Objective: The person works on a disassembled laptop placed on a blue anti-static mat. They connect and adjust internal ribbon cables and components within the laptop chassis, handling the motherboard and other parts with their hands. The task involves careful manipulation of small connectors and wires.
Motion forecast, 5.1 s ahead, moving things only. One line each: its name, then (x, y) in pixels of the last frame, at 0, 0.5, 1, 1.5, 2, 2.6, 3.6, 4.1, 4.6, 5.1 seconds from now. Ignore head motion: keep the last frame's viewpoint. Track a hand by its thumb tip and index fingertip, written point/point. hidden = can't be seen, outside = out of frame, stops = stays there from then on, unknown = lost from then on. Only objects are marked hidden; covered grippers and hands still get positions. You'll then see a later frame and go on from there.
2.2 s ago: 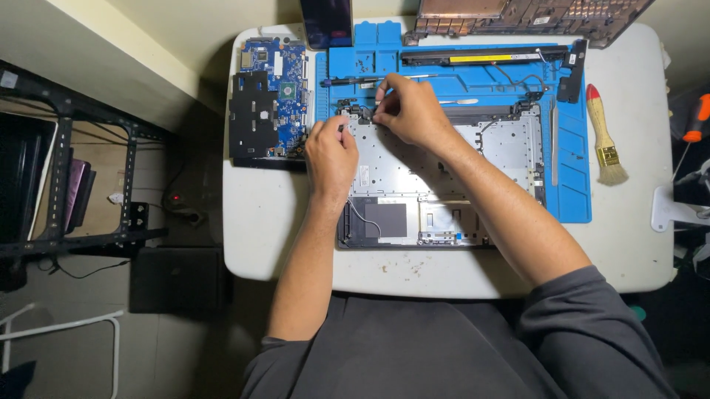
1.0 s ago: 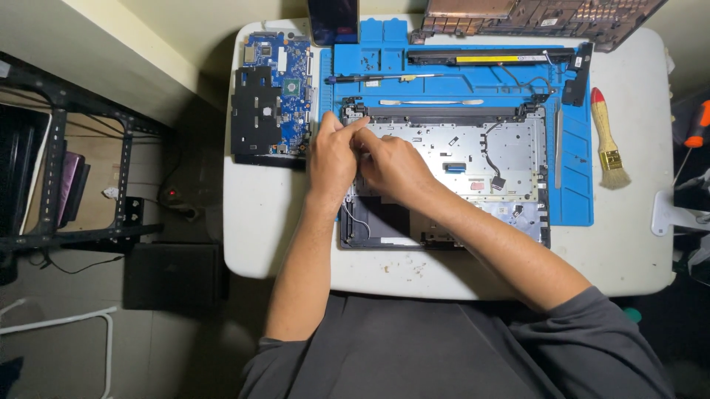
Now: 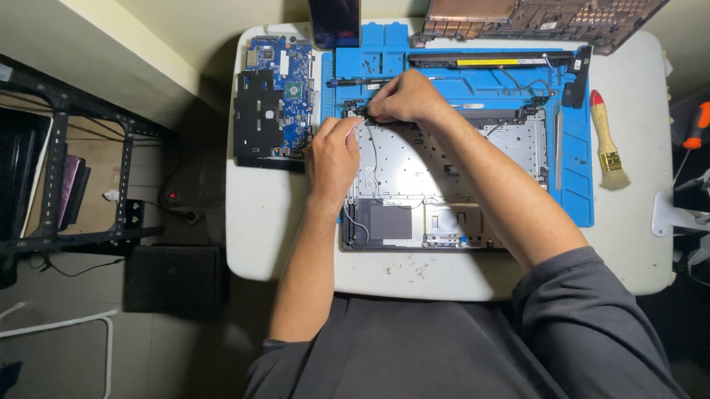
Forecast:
left hand: (351, 132)/(359, 119) (381, 131)/(372, 118) (362, 133)/(364, 116) (362, 132)/(365, 116) (364, 137)/(368, 114) (363, 130)/(365, 119) (356, 129)/(358, 128) (362, 126)/(359, 125) (362, 118)/(354, 117) (361, 120)/(352, 119)
right hand: (369, 113)/(369, 109) (368, 112)/(369, 107) (369, 113)/(368, 107) (369, 113)/(369, 110) (369, 111)/(368, 108) (373, 111)/(370, 115) (371, 108)/(378, 92) (368, 102)/(379, 89) (369, 109)/(380, 97) (377, 109)/(387, 92)

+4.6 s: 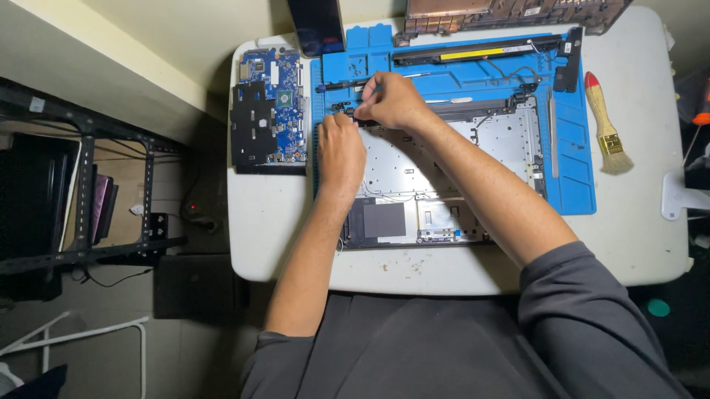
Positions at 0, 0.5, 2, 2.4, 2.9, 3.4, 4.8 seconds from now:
thin black and white antenna wires: (362, 131) (360, 131) (362, 135) (360, 136) (364, 145) (368, 149) (370, 134)
left hand: (352, 123)/(345, 123) (351, 125)/(342, 125) (355, 129)/(354, 134) (352, 130)/(349, 131) (358, 146)/(351, 137) (358, 147)/(355, 138) (358, 145)/(361, 136)
right hand: (356, 114)/(365, 102) (364, 114)/(372, 96) (357, 120)/(362, 116) (363, 125)/(364, 120) (364, 124)/(367, 110) (381, 189)/(378, 164) (387, 144)/(381, 135)

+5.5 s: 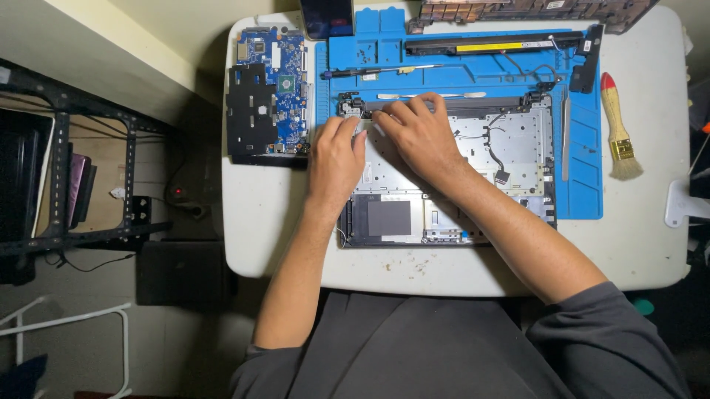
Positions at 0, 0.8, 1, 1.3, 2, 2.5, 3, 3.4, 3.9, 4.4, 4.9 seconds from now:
thin black and white antenna wires: (371, 122) (376, 122) (379, 121) (377, 126) (396, 175) (398, 179) stops
left hand: (361, 133)/(360, 122) (343, 170)/(345, 157) (349, 170)/(354, 156) (394, 168)/(387, 149) (335, 131)/(362, 115) (358, 107)/(359, 88) (357, 110)/(360, 93) (348, 117)/(362, 115) (358, 125)/(367, 120) (349, 125)/(365, 118) (334, 131)/(362, 118)
right hand: (387, 120)/(379, 118) (397, 135)/(385, 119) (389, 135)/(386, 125) (381, 139)/(381, 120) (394, 137)/(378, 119) stops

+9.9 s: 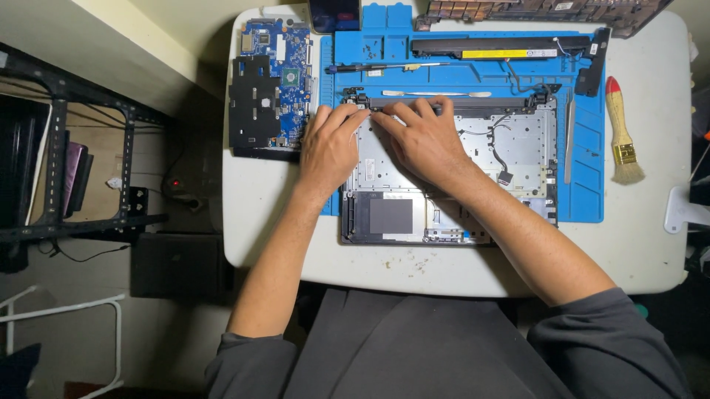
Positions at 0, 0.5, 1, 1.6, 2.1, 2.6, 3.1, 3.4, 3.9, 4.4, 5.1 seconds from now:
thin black and white antenna wires: (406, 173) (404, 167) (406, 155) (414, 141) (413, 139) stops
right hand: (396, 132)/(380, 118) (397, 120)/(379, 118) (384, 107)/(380, 96) (372, 108)/(373, 102) (374, 105)/(374, 102) (372, 105)/(374, 104) (372, 109)/(372, 95) (369, 108)/(372, 96) (370, 107)/(372, 94) (372, 106)/(369, 93) (371, 107)/(365, 80)

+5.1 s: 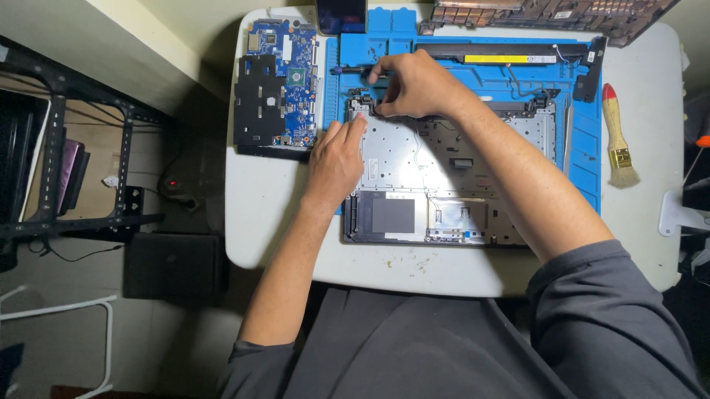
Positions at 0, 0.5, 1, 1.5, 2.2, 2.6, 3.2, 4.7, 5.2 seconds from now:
thin black and white antenna wires: (417, 142) (418, 145) (418, 142) (419, 145) (415, 137) (417, 129) (415, 111) (405, 111) (396, 117)
left hand: (351, 136)/(365, 119) (355, 134)/(365, 121) (352, 136)/(365, 121) (354, 137)/(364, 117) (358, 141)/(376, 124) (357, 143)/(374, 125) (355, 146)/(373, 120) (356, 145)/(375, 120) (357, 146)/(378, 123)
right hand: (377, 114)/(372, 88) (380, 114)/(371, 96) (377, 114)/(370, 96) (393, 103)/(390, 83) (419, 143)/(417, 122) (413, 151)/(421, 135) (440, 115)/(437, 100) (426, 101)/(418, 96) (391, 120)/(400, 111)

